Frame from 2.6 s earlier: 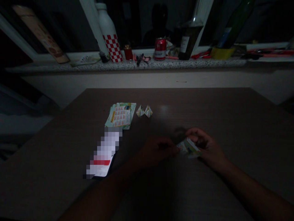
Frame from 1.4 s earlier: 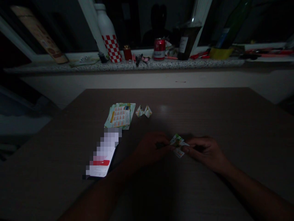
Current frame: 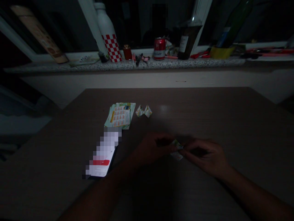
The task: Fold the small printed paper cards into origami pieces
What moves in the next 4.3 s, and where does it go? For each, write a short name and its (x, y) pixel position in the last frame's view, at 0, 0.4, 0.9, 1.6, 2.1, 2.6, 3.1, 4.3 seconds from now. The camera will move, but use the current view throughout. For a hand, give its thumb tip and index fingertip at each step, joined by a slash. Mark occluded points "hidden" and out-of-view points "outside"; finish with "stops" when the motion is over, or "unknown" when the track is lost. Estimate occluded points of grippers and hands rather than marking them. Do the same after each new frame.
small folded printed paper card: (177, 150) (178, 156) (176, 153) (180, 148) (181, 153) (179, 146) (180, 146) (177, 147)
left hand: (178, 150)/(177, 144) (179, 153)/(178, 154) (177, 148)/(177, 150) (177, 151)/(174, 150) (176, 155)/(169, 158) (176, 151)/(175, 154) (176, 152)/(177, 154) (176, 145)/(174, 146)
right hand: (182, 152)/(185, 155) (183, 156)/(186, 159) (181, 152)/(183, 153) (185, 147)/(185, 154) (184, 159)/(183, 162) (185, 152)/(187, 155) (184, 151)/(187, 156) (184, 146)/(188, 139)

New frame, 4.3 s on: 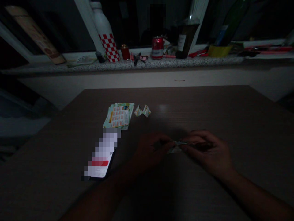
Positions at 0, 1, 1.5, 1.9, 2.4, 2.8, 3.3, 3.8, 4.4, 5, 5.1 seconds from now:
small folded printed paper card: (175, 146) (177, 148) (177, 149) (179, 153) (188, 155) (180, 148) (178, 152) (177, 147) (175, 144) (177, 140) (179, 139)
left hand: (175, 144)/(173, 146) (173, 144)/(173, 146) (173, 143)/(171, 145) (174, 146)/(170, 148) (177, 152)/(178, 149) (174, 146)/(173, 145) (175, 145)/(175, 148) (173, 143)/(171, 145) (169, 138)/(167, 141) (171, 141)/(168, 144) (172, 142)/(169, 146)
right hand: (182, 146)/(187, 138) (185, 147)/(186, 149) (185, 146)/(185, 148) (185, 145)/(187, 154) (181, 150)/(177, 156) (183, 147)/(180, 144) (181, 147)/(179, 150) (180, 148)/(180, 149) (179, 147)/(179, 145) (186, 140)/(187, 132) (185, 140)/(184, 132)

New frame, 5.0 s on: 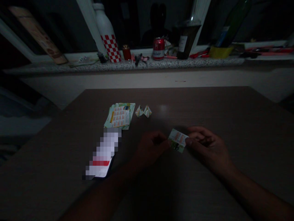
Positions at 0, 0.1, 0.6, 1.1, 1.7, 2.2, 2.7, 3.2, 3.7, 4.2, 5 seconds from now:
small folded printed paper card: (178, 141) (180, 140) (176, 140) (177, 145) (179, 145) (178, 148) (178, 142) (177, 134) (178, 142) (177, 144) (179, 150)
left hand: (172, 142)/(169, 145) (173, 143)/(170, 146) (176, 147)/(173, 145) (178, 149)/(172, 151) (178, 146)/(174, 149) (176, 144)/(176, 146) (175, 144)/(174, 140) (176, 142)/(175, 149) (177, 145)/(173, 150) (176, 146)/(172, 151) (177, 147)/(178, 146)
right hand: (187, 141)/(188, 132) (186, 140)/(185, 133) (180, 147)/(178, 145) (180, 149)/(180, 154) (182, 145)/(183, 148) (181, 146)/(182, 146) (183, 143)/(181, 143) (184, 143)/(185, 134) (179, 147)/(182, 151) (180, 146)/(180, 145) (182, 146)/(182, 148)

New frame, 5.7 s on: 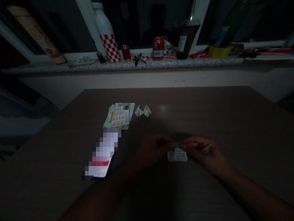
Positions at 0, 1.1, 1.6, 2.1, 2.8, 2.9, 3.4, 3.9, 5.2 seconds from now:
small folded printed paper card: (177, 152) (184, 149) (177, 137) (175, 133) (175, 143) (175, 143) (179, 149) (178, 152) (180, 146)
left hand: (176, 146)/(176, 147) (175, 152)/(177, 147) (169, 142)/(169, 138) (169, 140)/(166, 139) (174, 144)/(173, 140) (173, 144)/(173, 143) (175, 152)/(176, 147) (178, 158)/(178, 155) (176, 151)/(176, 148)
right hand: (180, 145)/(179, 147) (182, 140)/(179, 137) (187, 139)/(182, 136) (183, 143)/(182, 137) (182, 148)/(181, 149) (183, 148)/(182, 148) (185, 152)/(184, 153) (182, 159)/(181, 163) (187, 151)/(186, 150)

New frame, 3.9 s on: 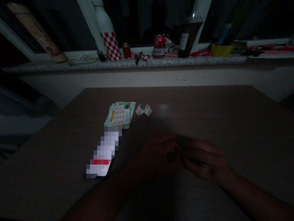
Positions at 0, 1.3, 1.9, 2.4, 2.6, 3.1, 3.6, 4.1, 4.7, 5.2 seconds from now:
small folded printed paper card: (180, 152) (182, 146) (182, 153) (183, 154) (184, 152) (184, 150) (184, 146) (184, 150) (185, 157) (184, 156)
left hand: (179, 157)/(180, 154) (178, 150)/(178, 147) (180, 157)/(182, 157) (182, 160)/(182, 162) (179, 158)/(180, 159) (177, 155)/(178, 158) (174, 147)/(175, 147) (180, 157)/(182, 156) (183, 160)/(183, 160) (182, 160)/(183, 160)
right hand: (184, 158)/(183, 162) (189, 150)/(187, 150) (185, 156)/(184, 159) (185, 157)/(187, 161) (188, 156)/(189, 159) (193, 153)/(194, 155) (192, 149)/(194, 149) (188, 155)/(187, 157) (186, 159)/(187, 163) (186, 160)/(187, 161)

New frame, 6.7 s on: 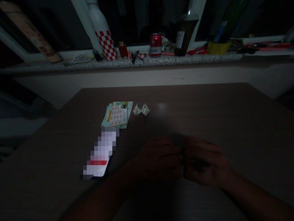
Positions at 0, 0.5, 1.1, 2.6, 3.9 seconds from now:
small folded printed paper card: (182, 154) (182, 153) (180, 149) (174, 153) (178, 149)
left hand: (182, 165)/(175, 168) (175, 159)/(176, 157) (177, 151)/(179, 152) (173, 151)/(178, 138) (174, 156)/(173, 160)
right hand: (185, 160)/(188, 165) (190, 156)/(192, 160) (187, 150)/(188, 151) (187, 153)/(183, 153) (182, 157)/(181, 158)

